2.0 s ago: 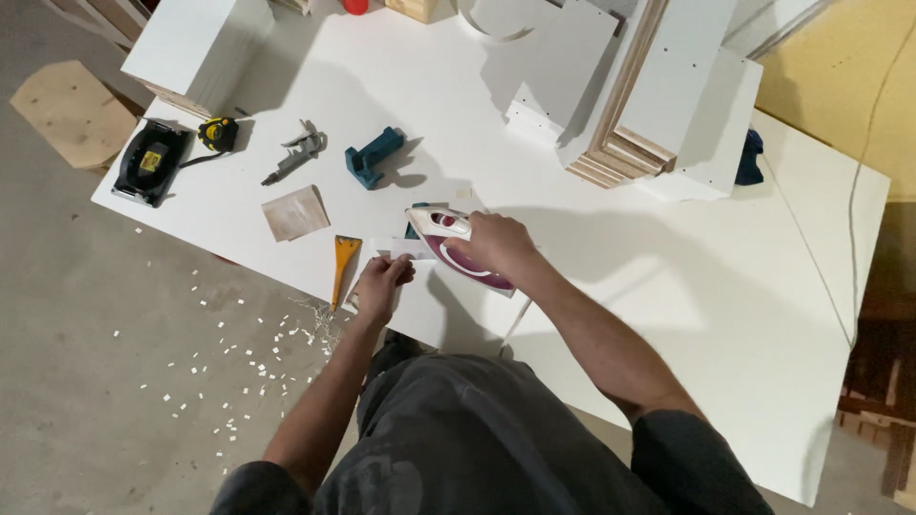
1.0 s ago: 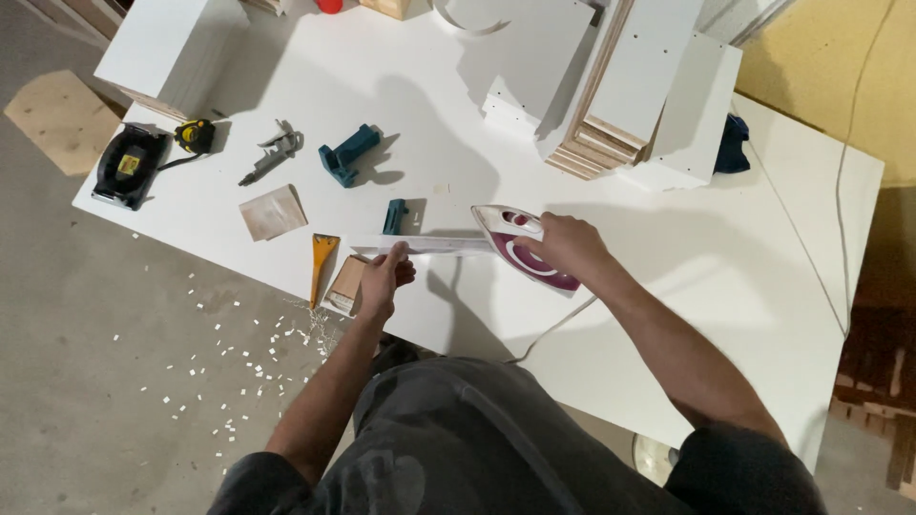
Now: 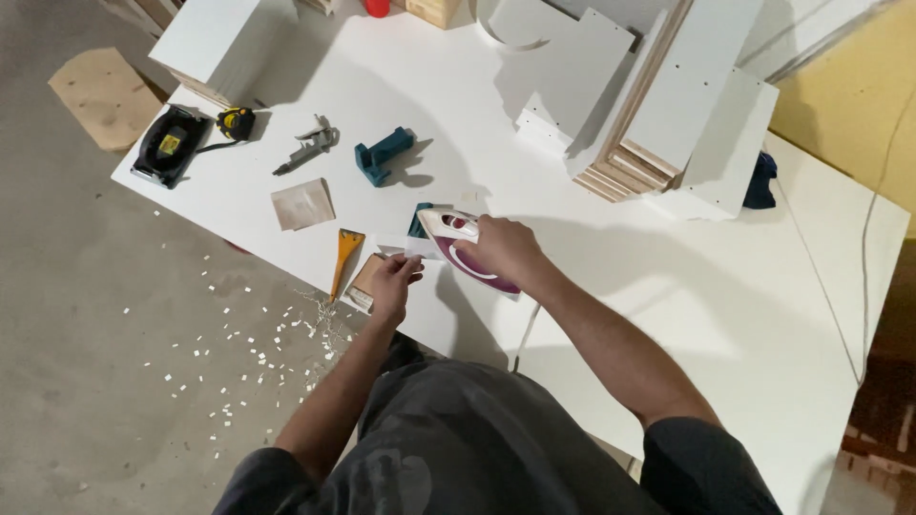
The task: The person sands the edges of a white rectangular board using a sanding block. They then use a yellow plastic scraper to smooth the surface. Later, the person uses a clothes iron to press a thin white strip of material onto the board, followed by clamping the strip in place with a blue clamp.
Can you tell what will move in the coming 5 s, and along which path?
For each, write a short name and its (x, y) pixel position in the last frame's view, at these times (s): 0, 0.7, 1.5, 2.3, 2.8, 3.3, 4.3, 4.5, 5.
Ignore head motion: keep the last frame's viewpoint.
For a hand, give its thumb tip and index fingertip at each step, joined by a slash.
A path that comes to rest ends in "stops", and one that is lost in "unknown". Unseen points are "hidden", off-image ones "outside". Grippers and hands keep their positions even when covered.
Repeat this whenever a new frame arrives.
white and purple clothes iron: (464, 248) (401, 241) (510, 242) (620, 273) (622, 286) (628, 278) stops
folded white paper strip: (422, 250) (389, 252) (443, 252) (471, 254) (440, 178) stops
small wooden block: (368, 275) (368, 275) (368, 275) (368, 275) (368, 275) (381, 264) (545, 269) (550, 255) (485, 246)
worn sandpaper sheet: (358, 299) (358, 299) (358, 299) (358, 299) (358, 299) (363, 288) (374, 265) (364, 288) (364, 288)
left hand: (419, 256)/(413, 261) (364, 254)/(369, 247) (374, 247)/(367, 250) (427, 254)/(428, 240) (407, 180)/(397, 162) (386, 286)/(365, 262) (387, 274)/(363, 246) (397, 266)/(390, 229) (401, 254)/(397, 240)
right hand: (455, 243)/(482, 237) (385, 238)/(416, 231) (513, 246)/(535, 246) (607, 289)/(624, 284) (604, 294)/(616, 291) (520, 327)/(525, 327) (536, 286)/(542, 249) (543, 270)/(556, 251) (484, 262)/(489, 241)

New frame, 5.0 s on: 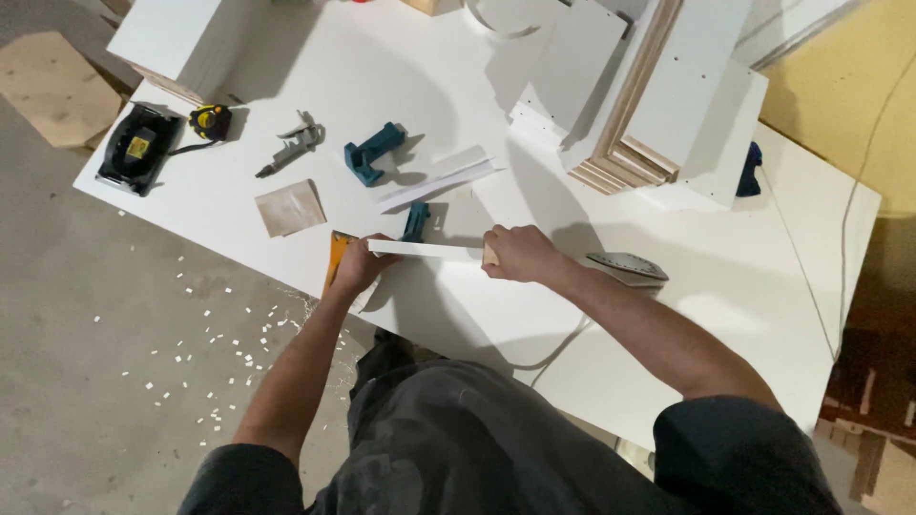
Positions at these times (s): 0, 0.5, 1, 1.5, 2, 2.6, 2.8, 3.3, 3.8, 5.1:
white rectangular board: (452, 253) (392, 247) (408, 249) (450, 255) (449, 254) (390, 250) (386, 247) (407, 252) (449, 253) (453, 254)
small wooden block: (491, 253) (376, 247) (409, 255) (529, 263) (546, 258) (391, 248) (364, 244) (415, 253) (535, 263) (486, 307)
left hand: (400, 260)/(394, 245) (394, 258)/(393, 241) (398, 260)/(395, 246) (396, 260)/(392, 246) (397, 259)/(392, 245) (396, 259)/(392, 246) (390, 256)/(388, 250) (399, 258)/(391, 247) (397, 259)/(390, 246) (380, 199)/(334, 139)
right hand: (487, 268)/(491, 244) (380, 259)/(389, 235) (416, 268)/(420, 242) (530, 275)/(540, 257) (540, 272)/(541, 246) (399, 260)/(400, 235) (374, 257)/(379, 231) (421, 267)/(426, 243) (534, 272)/(541, 255) (491, 303)/(493, 302)

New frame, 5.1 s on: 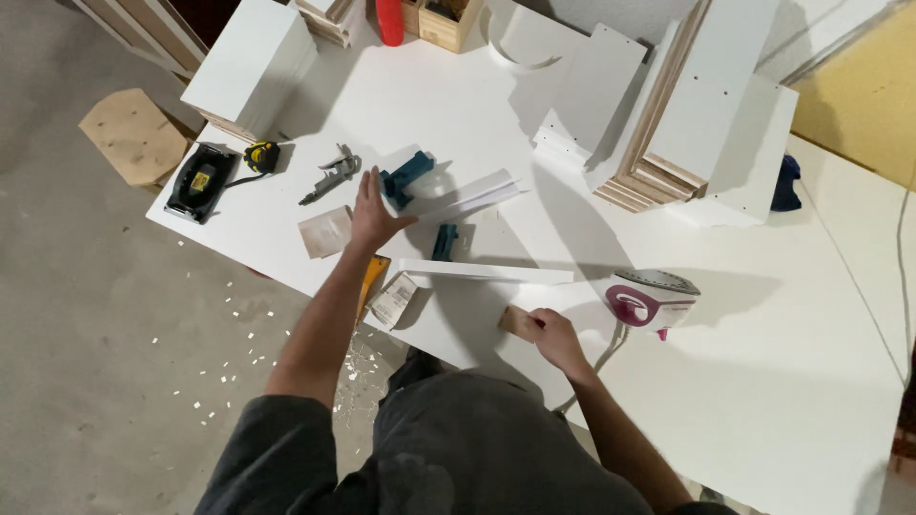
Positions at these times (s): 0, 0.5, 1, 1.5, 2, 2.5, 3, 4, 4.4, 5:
white rectangular board: (485, 272) (466, 272) (486, 276) (487, 275) (492, 273) (492, 272) (517, 289) stops
teal end cutter with knob and handle: (404, 177) (373, 209) (391, 284) (404, 274) (405, 266) (403, 266) (264, 362) (560, 235) (564, 254) (564, 280)
left hand: (415, 222)/(374, 167) (361, 214)/(340, 185) (379, 280)/(379, 266) (400, 272)/(396, 258) (403, 259)/(394, 250) (405, 247)/(395, 258) (253, 362)/(243, 366) (554, 251)/(540, 245) (558, 270)/(545, 255) (558, 290)/(550, 274)
right hand: (524, 320)/(525, 320) (445, 298)/(445, 278) (418, 308)/(420, 267) (423, 297)/(427, 261) (423, 284)/(430, 265) (415, 281)/(428, 263) (416, 261)/(423, 242) (557, 311)/(557, 303) (555, 292)/(559, 282) (555, 293)/(552, 294)

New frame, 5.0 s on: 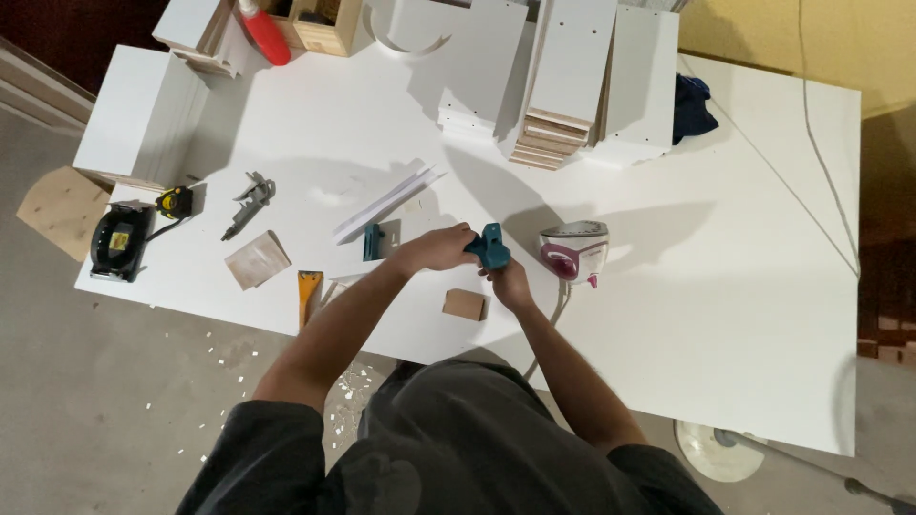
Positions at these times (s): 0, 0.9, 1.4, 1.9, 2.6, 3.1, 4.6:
white rectangular board: (369, 270) (396, 267) (413, 260) (419, 264) (419, 264) (419, 264) (424, 352)
small wooden block: (464, 305) (464, 305) (464, 305) (464, 305) (464, 305) (496, 286) (504, 286)
teal end cutter with knob and handle: (488, 248) (490, 248) (510, 225) (419, 313) (179, 343) (293, 195) (278, 183)
left hand: (479, 259)/(473, 245) (473, 260)/(473, 237) (429, 270)/(426, 232) (354, 287)/(375, 321) (207, 364)/(196, 365) (307, 223)/(284, 216) (346, 245)/(370, 238)
right hand: (485, 263)/(484, 264) (481, 249)/(494, 251) (525, 235)/(529, 233) (429, 310)/(428, 308) (379, 356)/(376, 342) (488, 298)/(508, 294) (422, 369)/(431, 370)

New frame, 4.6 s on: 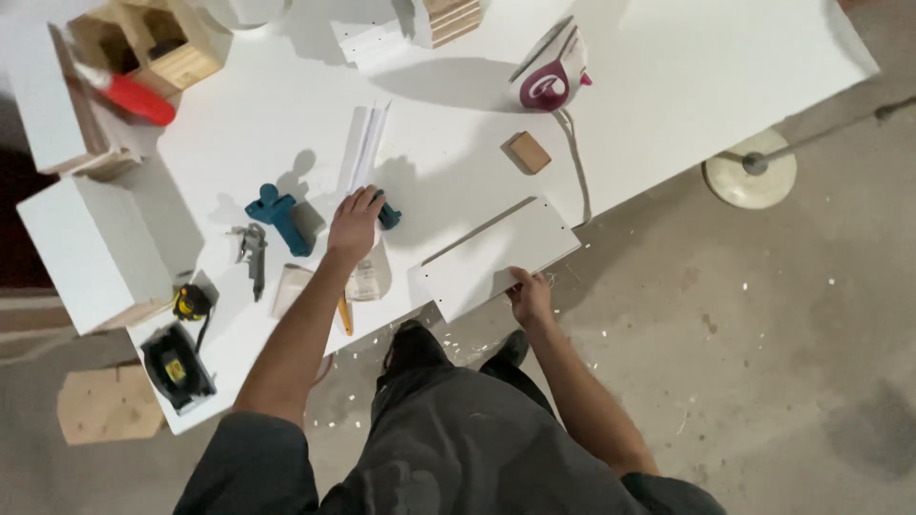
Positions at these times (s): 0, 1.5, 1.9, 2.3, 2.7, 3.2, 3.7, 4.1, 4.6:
white rectangular board: (499, 257) (493, 248) (493, 247) (492, 248) (492, 245) (491, 245) (487, 240) stops
small teal edge trimmer: (386, 215) (437, 318) (441, 317) (454, 308) (541, 258) (615, 291) (516, 356) (504, 376) (417, 366)
left hand: (369, 222)/(382, 200) (497, 261)/(505, 219) (497, 258)/(505, 218) (496, 254)/(505, 219) (495, 256)/(509, 221) (495, 253)/(510, 219) (495, 247)/(505, 220) (476, 363)/(473, 358) (466, 357)/(470, 351)
right hand: (511, 268)/(517, 265) (446, 318)/(465, 310) (446, 309)/(465, 304) (462, 301)/(480, 297) (551, 247)/(556, 247) (633, 283)/(630, 288) (516, 357)/(542, 351) (505, 377)/(534, 375) (409, 356)/(426, 349)

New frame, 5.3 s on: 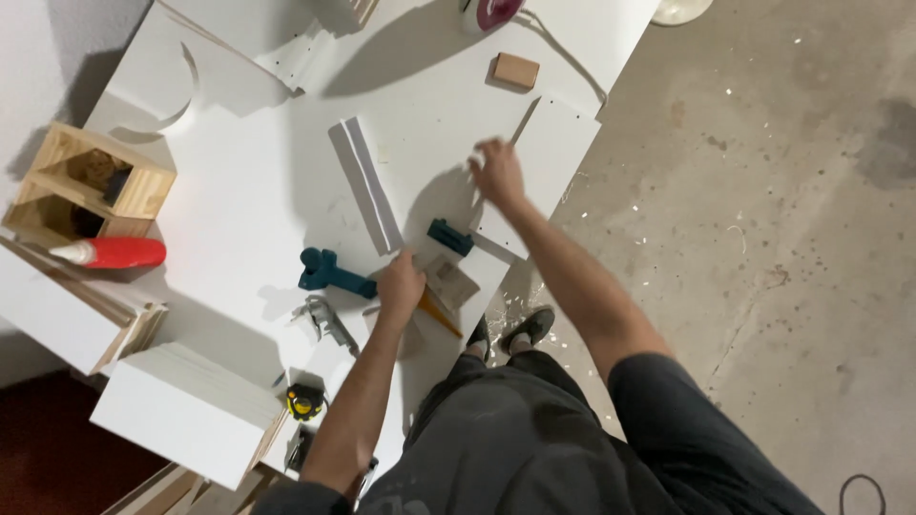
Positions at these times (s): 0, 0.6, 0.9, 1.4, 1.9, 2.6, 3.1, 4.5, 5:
small wooden block: (515, 70) (488, 85) (495, 276) (567, 307) hidden hidden (565, 289) (579, 303) (540, 275)
worn sandpaper sheet: (449, 282) (452, 279) (455, 272) (568, 279) (573, 297) (557, 342) (587, 267) (594, 288) (545, 270)
left hand: (422, 277)/(414, 261) (428, 273)/(426, 263) (447, 255)/(440, 264) (550, 334)/(548, 329) (531, 300)/(531, 301) (584, 298)/(567, 293) (556, 265)/(554, 258) (567, 307)/(564, 303) (545, 281)/(555, 283)
right hand: (472, 161)/(476, 146) (483, 104)/(503, 67) (500, 300)/(483, 267) (564, 309)/(578, 279) (569, 340)/(585, 313) (574, 342)/(560, 331) (549, 314)/(582, 271) (589, 296)/(610, 256) (539, 297)/(542, 261)

